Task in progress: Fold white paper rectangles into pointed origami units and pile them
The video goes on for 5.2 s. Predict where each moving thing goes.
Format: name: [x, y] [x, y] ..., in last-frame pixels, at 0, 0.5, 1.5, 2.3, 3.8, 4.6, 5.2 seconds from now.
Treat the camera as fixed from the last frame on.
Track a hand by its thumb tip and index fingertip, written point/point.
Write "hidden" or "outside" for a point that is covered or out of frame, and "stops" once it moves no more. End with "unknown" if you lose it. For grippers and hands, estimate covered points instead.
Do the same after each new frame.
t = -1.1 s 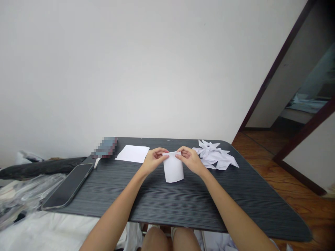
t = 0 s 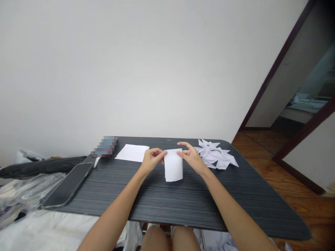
white origami paper: [173, 165] [174, 164] [172, 160] [172, 157] [179, 155] stops
left hand: [166, 153]/[166, 157] [167, 152]/[166, 156] [163, 149]/[163, 154] [166, 152]/[169, 146] [169, 149]/[174, 152] [173, 154]/[174, 157] [173, 153]/[174, 160]
right hand: [178, 152]/[178, 150] [178, 153]/[175, 157] [176, 157]/[174, 161] [178, 156]/[178, 160] [181, 153]/[177, 150] [186, 154]/[183, 154] [186, 154]/[183, 154]

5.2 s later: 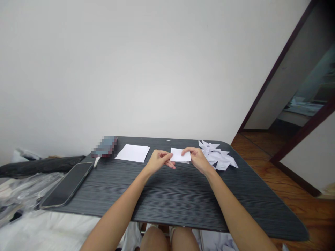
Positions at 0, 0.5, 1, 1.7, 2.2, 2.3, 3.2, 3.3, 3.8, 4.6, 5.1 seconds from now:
white origami paper: [180, 155] [182, 173] [176, 174] [178, 166] [166, 154] [165, 153] [174, 158] [174, 158] [177, 156] stops
left hand: [174, 154]/[175, 161] [177, 165]/[172, 174] [173, 163]/[171, 170] [171, 159]/[170, 165] [160, 147]/[162, 154] [160, 147]/[162, 153] [170, 155]/[170, 157] [171, 155]/[171, 156] [170, 155]/[172, 151] [174, 158]/[176, 154] [173, 156]/[172, 147]
right hand: [187, 154]/[183, 155] [179, 161]/[178, 162] [177, 164]/[178, 163] [175, 158]/[175, 163] [180, 152]/[181, 159] [181, 149]/[180, 156] [177, 157]/[176, 150] [177, 156]/[177, 156] [179, 152]/[180, 154] [179, 154]/[184, 155] [177, 157]/[183, 139]

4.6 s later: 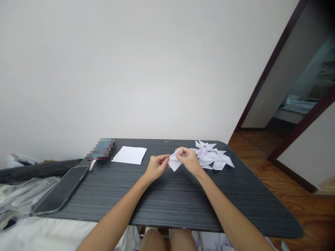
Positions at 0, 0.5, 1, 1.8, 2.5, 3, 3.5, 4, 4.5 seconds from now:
white origami paper: [175, 160] [174, 158] [173, 162] [175, 165] [178, 167] [177, 168] [176, 162] [174, 162] [172, 172]
left hand: [170, 159]/[173, 156] [170, 158]/[169, 148] [168, 167]/[173, 158] [167, 154]/[168, 169] [171, 160]/[172, 166] [172, 163]/[172, 169] [169, 159]/[172, 156] [169, 157]/[169, 155] [171, 169]/[172, 166]
right hand: [176, 155]/[180, 156] [174, 158]/[180, 140] [175, 159]/[173, 156] [175, 163]/[169, 162] [178, 164]/[172, 165] [175, 163]/[172, 165] [176, 158]/[173, 157] [172, 160]/[173, 158] [173, 165]/[172, 164]

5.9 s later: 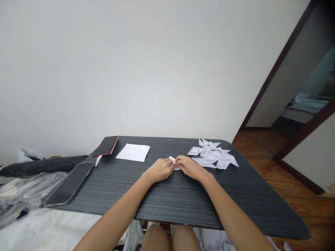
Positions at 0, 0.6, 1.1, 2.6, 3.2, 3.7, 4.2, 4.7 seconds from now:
left hand: [173, 169]/[173, 169] [166, 161]/[167, 163] [166, 160]/[166, 159] [167, 160]/[167, 162] [167, 162]/[169, 162] [166, 164]/[174, 162] [163, 167]/[167, 169] [164, 165]/[165, 162]
right hand: [178, 165]/[175, 169] [179, 162]/[179, 164] [180, 163]/[178, 160] [180, 161]/[178, 162] [179, 163]/[178, 165] [180, 163]/[178, 160] [185, 161]/[180, 161] [173, 164]/[174, 164]

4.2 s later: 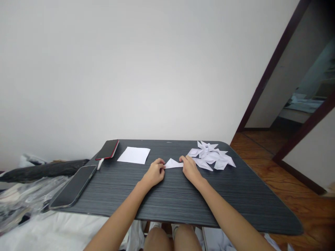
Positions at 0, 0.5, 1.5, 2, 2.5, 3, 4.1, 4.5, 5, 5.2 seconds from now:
white origami paper: [172, 164] [170, 165] [167, 160] [170, 165] [173, 165] [173, 157] [174, 163] [177, 157] [174, 157] [174, 155]
left hand: [164, 169]/[167, 171] [164, 166]/[165, 164] [161, 159]/[162, 161] [163, 161]/[165, 161] [165, 161]/[166, 159] [164, 159]/[164, 160] [173, 168]/[169, 167] [175, 161]/[173, 164] [172, 157]/[173, 160] [170, 154]/[173, 152]
right hand: [185, 163]/[179, 163] [173, 166]/[173, 166] [178, 162]/[175, 149] [181, 163]/[177, 161] [182, 161]/[180, 161] [182, 157]/[181, 157] [183, 169]/[180, 170] [180, 158]/[180, 156] [175, 157]/[172, 157] [177, 154]/[173, 150]

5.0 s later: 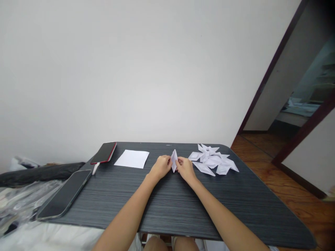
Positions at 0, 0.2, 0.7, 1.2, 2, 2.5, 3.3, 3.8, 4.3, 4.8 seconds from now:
left hand: [172, 160]/[173, 164] [171, 157]/[174, 155] [173, 159]/[171, 155] [173, 157]/[174, 161] [172, 160]/[173, 155] [172, 160]/[174, 156] [170, 158]/[171, 157] [173, 159]/[173, 154] [172, 159]/[175, 159] [174, 161]/[174, 168]
right hand: [176, 161]/[173, 161] [177, 158]/[174, 154] [177, 161]/[174, 154] [176, 163]/[176, 162] [180, 160]/[178, 157] [180, 160]/[179, 157] [180, 159]/[184, 160] [181, 159]/[187, 159] [182, 161]/[179, 160] [182, 163]/[179, 161]

